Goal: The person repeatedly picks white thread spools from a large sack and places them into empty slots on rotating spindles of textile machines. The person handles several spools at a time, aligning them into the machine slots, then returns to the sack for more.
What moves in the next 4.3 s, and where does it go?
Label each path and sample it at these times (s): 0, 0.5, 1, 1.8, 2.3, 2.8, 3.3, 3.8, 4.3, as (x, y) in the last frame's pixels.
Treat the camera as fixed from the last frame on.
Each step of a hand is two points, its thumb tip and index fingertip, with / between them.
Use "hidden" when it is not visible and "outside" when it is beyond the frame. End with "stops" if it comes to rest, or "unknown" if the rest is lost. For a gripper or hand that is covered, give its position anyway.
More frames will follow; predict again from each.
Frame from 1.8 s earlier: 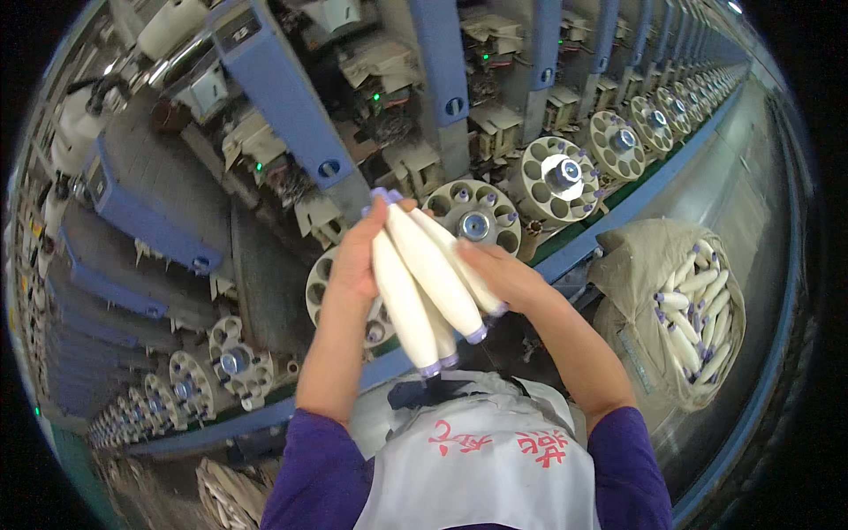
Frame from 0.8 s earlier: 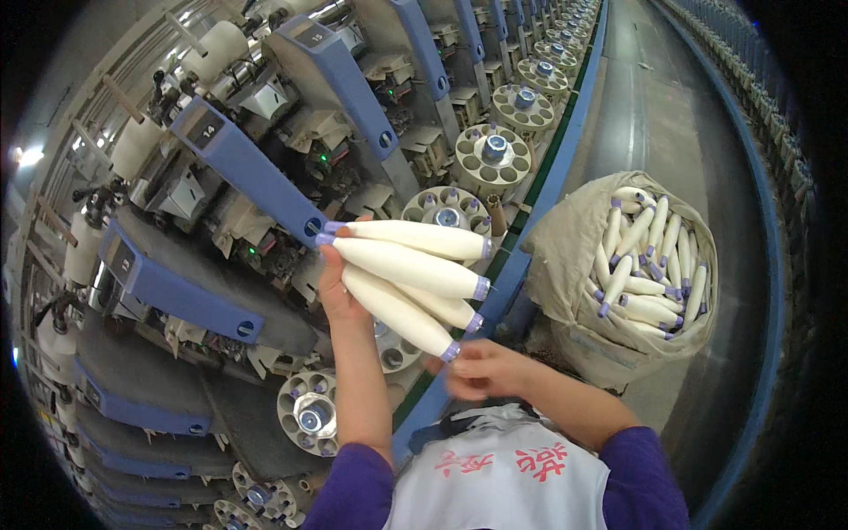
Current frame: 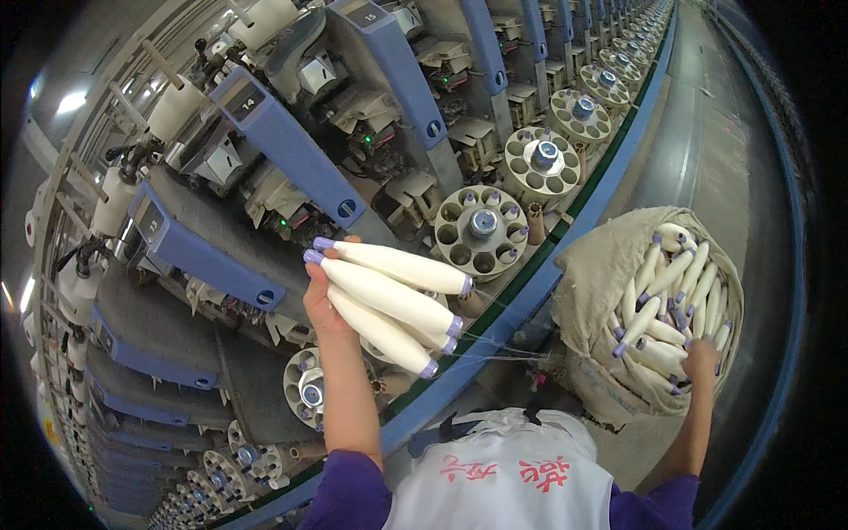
bunch of white thread spools: (391, 299) (385, 315) (392, 319) (401, 343) (401, 343) (401, 343) hidden hidden hidden
bunch of white thread spools: hidden hidden hidden hidden hidden hidden hidden (691, 273) (676, 264)
large beige sack of spools: (652, 313) (652, 313) (652, 313) (652, 313) (652, 313) (652, 313) (657, 310) (652, 308) (697, 232)
left hand: (308, 267)/(337, 252) (309, 292)/(336, 275) (387, 311)/(389, 297) (335, 305)/(354, 285) (375, 279)/(376, 284) (370, 305)/(371, 293) (626, 333)/(633, 334) (674, 291)/(677, 292) (674, 304)/(674, 282)
right hand: (673, 347)/(679, 331) (648, 336)/(650, 336) (408, 383)/(410, 391) (305, 283)/(318, 291) (522, 296)/(536, 296) (724, 398)/(728, 391) (683, 365)/(682, 362) (695, 314)/(688, 301) (671, 242)/(666, 226)

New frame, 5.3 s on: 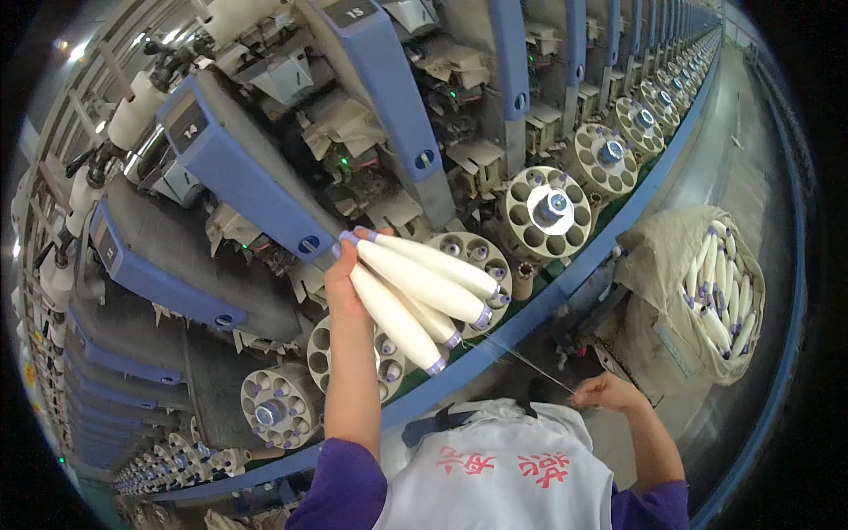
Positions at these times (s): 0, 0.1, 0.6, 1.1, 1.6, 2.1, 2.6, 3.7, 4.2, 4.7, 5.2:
bunch of white thread spools: (421, 291) (470, 288) (522, 274) (506, 273) (447, 302) (418, 305) (435, 316) (294, 378) (322, 402) hidden hidden
large beige sack of spools: (692, 291) (692, 291) (692, 291) (692, 291) (692, 291) (692, 291) (692, 291) (692, 291) (692, 291) (692, 291) (702, 319)
left hand: (345, 240)/(366, 235) (394, 231)/(413, 225) (464, 246)/(471, 229) (442, 242)/(451, 232) (395, 299)/(404, 276) (426, 293)/(418, 279) (444, 302)/(431, 297) (283, 379)/(284, 375) (271, 419)/(270, 419) (328, 404)/(323, 403) (685, 315)/(693, 309)
right hand: (562, 403)/(561, 399) (560, 379)/(558, 340) (581, 319)/(565, 323) (623, 379)/(620, 373) (618, 376)/(618, 384) (429, 364)/(432, 371) (486, 245)/(485, 250) (317, 384)/(318, 394) (352, 325)/(354, 328) (424, 390)/(425, 363) (734, 346)/(738, 339)

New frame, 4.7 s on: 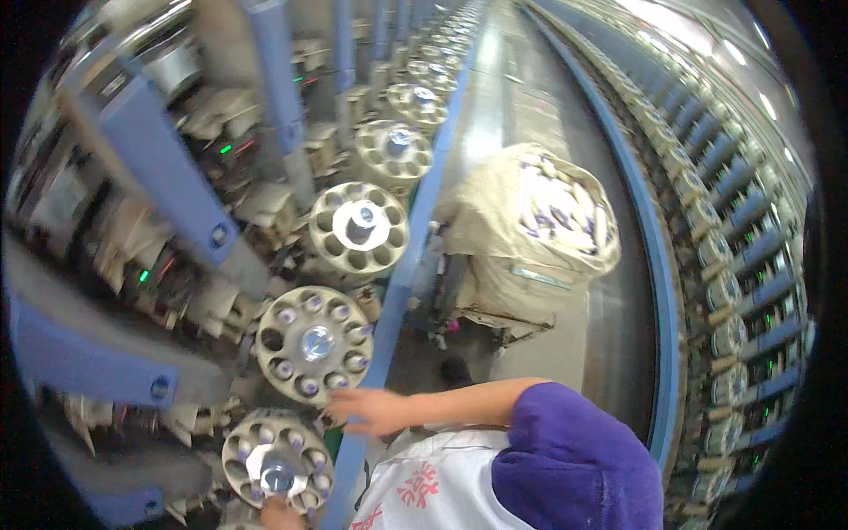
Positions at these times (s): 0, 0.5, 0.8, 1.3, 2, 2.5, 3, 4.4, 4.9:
single white thread spool: hidden hidden (546, 213) (527, 225) (429, 230) (392, 202) (377, 221) hidden hidden
bunch of white thread spools: hidden hidden hidden hidden hidden hidden hidden (549, 161) (561, 207)
large beige sack of spools: (533, 228) (550, 213) (547, 210) (535, 188) (535, 188) (535, 188) (535, 188) (547, 173) (534, 175)
left hand: (288, 498)/(282, 500) (525, 228)/(530, 220) (570, 201)/(560, 191) (553, 225)/(528, 222) (438, 227)/(427, 212) (393, 224)/(392, 226) (352, 227)/(343, 229) (552, 162)/(548, 160) (566, 217)/(564, 218)
right hand: (352, 428)/(332, 406) (582, 226)/(583, 219) (568, 218)/(567, 216) (561, 159)/(554, 159) (478, 191)/(479, 200) (405, 196)/(400, 189) (451, 212)/(440, 191) (586, 173)/(590, 165) (654, 167)/(652, 168)

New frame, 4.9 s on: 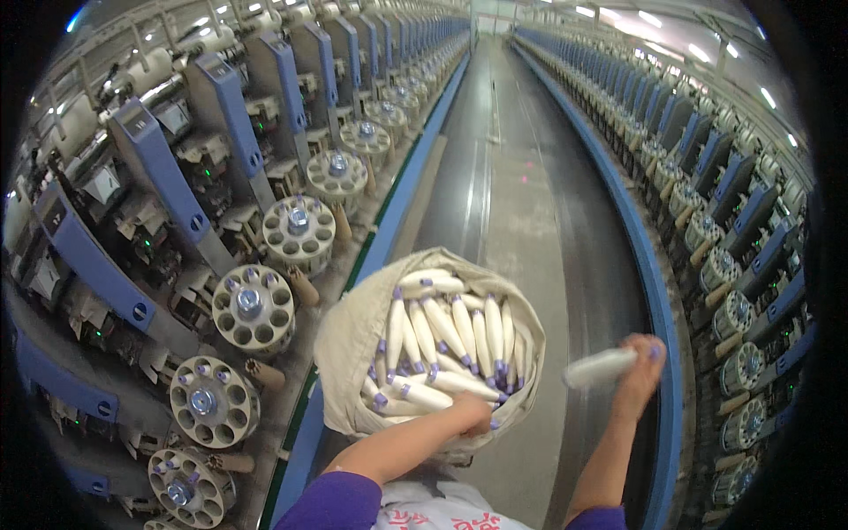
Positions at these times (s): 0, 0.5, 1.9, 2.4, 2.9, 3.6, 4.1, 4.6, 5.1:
bunch of white thread spools: (466, 416) (367, 430) (159, 523) outside outside hidden hidden (173, 512) (199, 519)
left hand: (471, 437)/(474, 429) (362, 446)/(372, 413) (111, 498)/(118, 491) unknown
right hand: (643, 347)/(639, 346) outside/(426, 513) (274, 528)/(273, 526) outside outside outside/(394, 504) (386, 506)/(399, 506) (194, 523)/(205, 529) (186, 513)/(194, 513)

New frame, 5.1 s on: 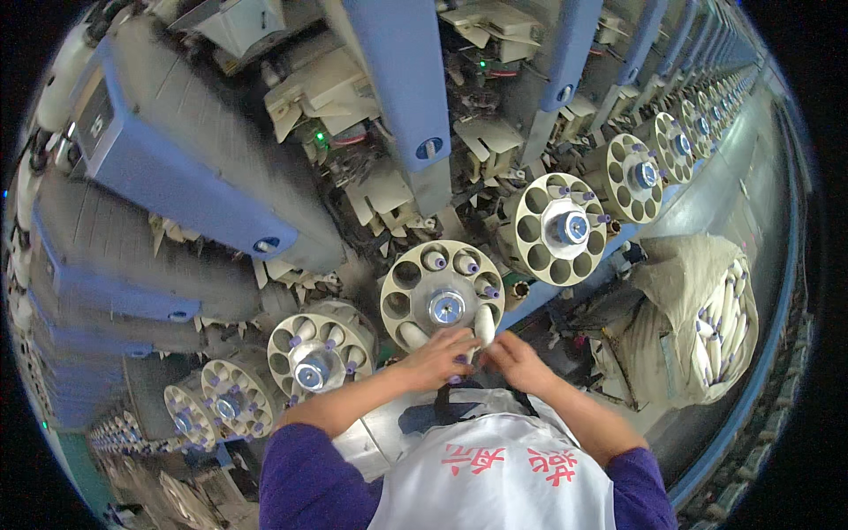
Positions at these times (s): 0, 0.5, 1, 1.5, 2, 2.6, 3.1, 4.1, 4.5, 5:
bunch of white thread spools: (457, 342) (436, 346) hidden hidden hidden hidden hidden hidden hidden hidden
bunch of white thread spools: hidden hidden hidden (694, 362) (751, 310) (644, 302) (639, 222) (702, 227) (693, 248) (686, 239)
large beige sack of spools: (692, 318) (692, 318) (692, 318) (680, 319) (696, 309) (723, 281) stops
left hand: (461, 372)/(477, 364) (418, 335)/(407, 329) (553, 245)/(546, 240) (687, 372)/(691, 360) (737, 323)/(739, 311) (605, 234)/(611, 234) (583, 152)/(591, 157) (690, 182)/(685, 178) (701, 215)/(688, 202) (685, 189)/(684, 184)
right hand: (489, 342)/(486, 341) (430, 310)/(428, 298) (714, 369)/(721, 356) (759, 365)/(759, 362) (754, 347)/(757, 342) (667, 309)/(649, 298) (657, 291)/(647, 256) (707, 254)/(706, 247) (693, 300)/(695, 306) (705, 303)/(705, 313)

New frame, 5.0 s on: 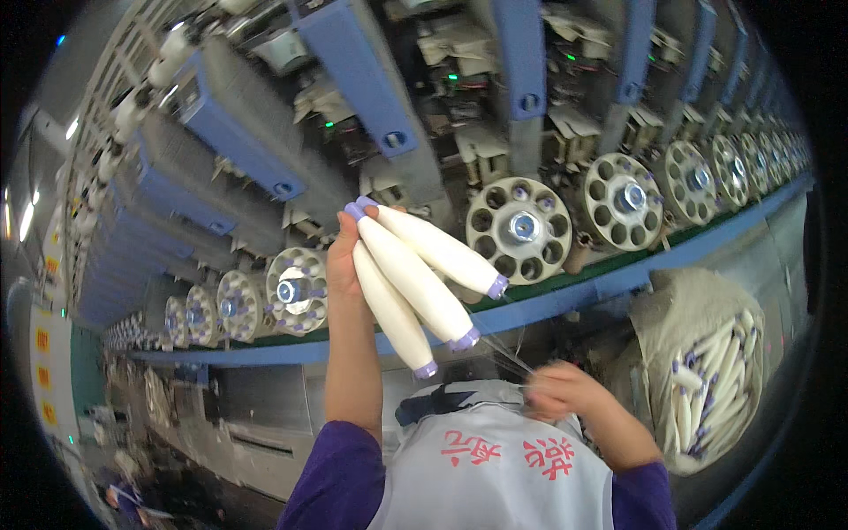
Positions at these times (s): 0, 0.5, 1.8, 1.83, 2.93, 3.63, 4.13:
bunch of white thread spools: (419, 281) (409, 286) (373, 268) (368, 264) (294, 310) stops
single white thread spool: hidden hidden hidden hidden (287, 255) (325, 251) (350, 285)
left hand: (339, 220)/(374, 215) (337, 244)/(362, 236) (376, 303)/(387, 283) (371, 297)/(380, 272) (251, 236)/(261, 232) (307, 239)/(313, 234) (338, 272)/(345, 267)
right hand: (544, 387)/(546, 400) (463, 356)/(460, 332) (397, 300)/(395, 303) (388, 291)/(387, 296) (336, 302)/(347, 311) (325, 244)/(323, 242) (345, 256)/(348, 259)

